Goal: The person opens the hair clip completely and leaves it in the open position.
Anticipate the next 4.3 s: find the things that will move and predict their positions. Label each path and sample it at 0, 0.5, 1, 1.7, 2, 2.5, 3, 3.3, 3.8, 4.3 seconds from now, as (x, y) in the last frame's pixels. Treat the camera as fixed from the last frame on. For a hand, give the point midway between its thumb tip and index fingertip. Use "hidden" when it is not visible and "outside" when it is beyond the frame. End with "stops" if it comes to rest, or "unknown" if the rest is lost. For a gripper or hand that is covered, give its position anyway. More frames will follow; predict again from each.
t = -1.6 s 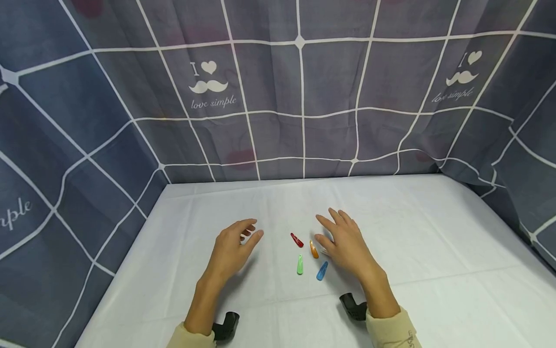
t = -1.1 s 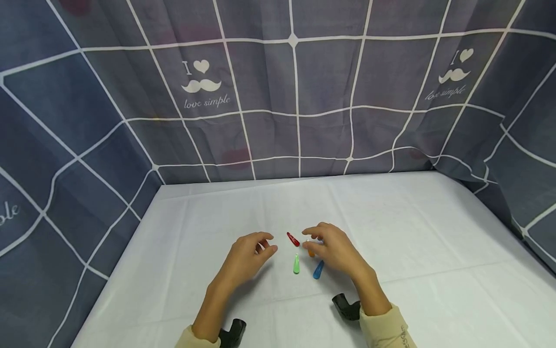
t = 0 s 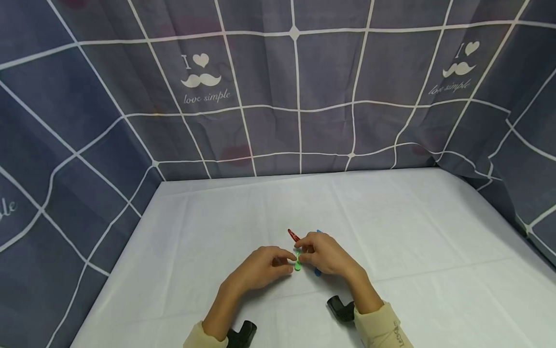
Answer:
green snap hair clip: (297, 262) (297, 262) (297, 264) (292, 263) (292, 262) (292, 261) (291, 258) (290, 251) (290, 239) (287, 235)
left hand: (293, 268) (293, 271) (291, 271) (286, 268) (285, 268) (283, 267) (283, 261) (282, 253) (282, 243) (281, 239)
right hand: (296, 256) (296, 259) (297, 262) (298, 266) (298, 265) (299, 264) (298, 262) (296, 257) (293, 244) (288, 242)

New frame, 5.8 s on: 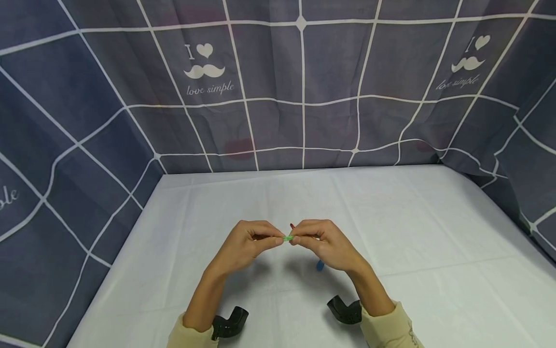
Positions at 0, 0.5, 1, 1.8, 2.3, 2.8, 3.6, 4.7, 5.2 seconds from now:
green snap hair clip: (288, 238) (286, 232) (286, 232) (278, 236) (274, 235) stops
left hand: (283, 243) (280, 236) (279, 237) (271, 239) (265, 238) (264, 241) (263, 242) (263, 238) (274, 228)
right hand: (289, 244) (286, 239) (288, 238) (279, 240) (276, 239) (275, 240) (274, 242) (283, 233) (301, 230)

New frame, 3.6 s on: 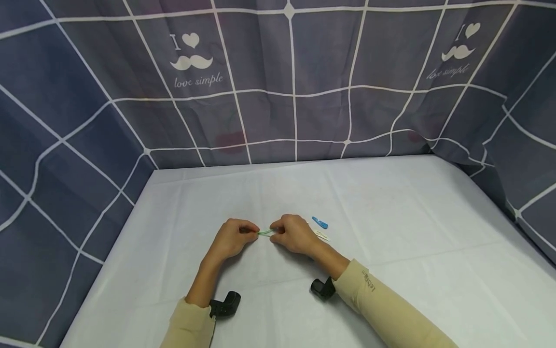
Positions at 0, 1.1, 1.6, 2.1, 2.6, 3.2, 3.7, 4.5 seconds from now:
left hand: (255, 236) (256, 232) (266, 222) (282, 215) (285, 219) (283, 223) stops
right hand: (267, 236) (275, 227) (294, 223) (292, 223) (293, 226) (294, 226) (295, 227) (298, 228)

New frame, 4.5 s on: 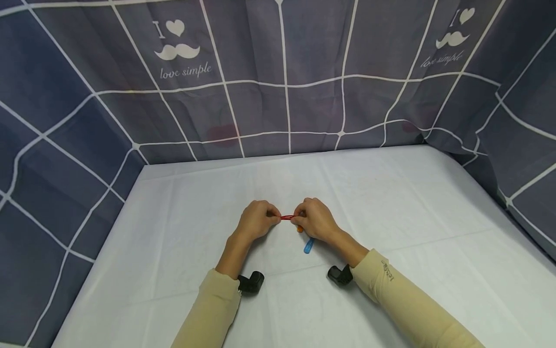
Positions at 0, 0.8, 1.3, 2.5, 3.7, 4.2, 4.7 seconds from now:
red snap hair clip: (286, 217) (281, 209) (271, 223) (271, 226) (271, 230) stops
left hand: (277, 220) (271, 213) (262, 227) (267, 230) (265, 236) stops
right hand: (292, 222) (285, 215) (276, 231) (272, 231) (270, 235) stops

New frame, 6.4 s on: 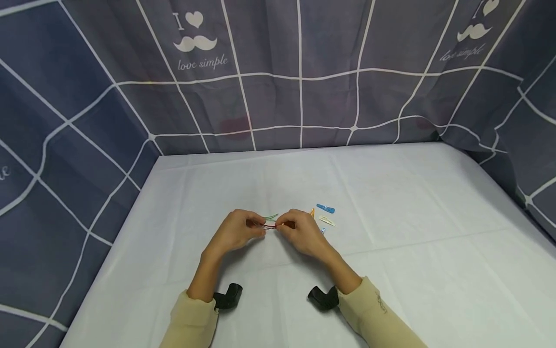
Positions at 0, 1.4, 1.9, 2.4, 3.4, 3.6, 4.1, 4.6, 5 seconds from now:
left hand: (262, 232) (261, 234) (262, 234) (262, 234) (258, 225) (261, 221) (285, 228) (313, 241) (315, 242)
right hand: (274, 231) (272, 232) (274, 231) (274, 231) (274, 230) (280, 225) (309, 225) (322, 228) (323, 231)

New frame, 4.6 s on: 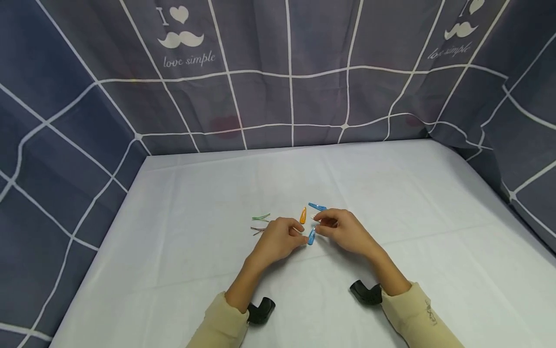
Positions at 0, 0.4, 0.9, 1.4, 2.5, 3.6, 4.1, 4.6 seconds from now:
blue snap hair clip: (312, 237) (311, 236) (310, 235) (309, 235) (309, 235) (277, 204) (276, 208) (276, 211)
left hand: (305, 240) (307, 242) (306, 243) (305, 244) (303, 239) (271, 205) (273, 213) (272, 217)
right hand: (314, 228) (314, 230) (314, 232) (316, 233) (317, 239) (279, 209) (280, 211) (279, 216)

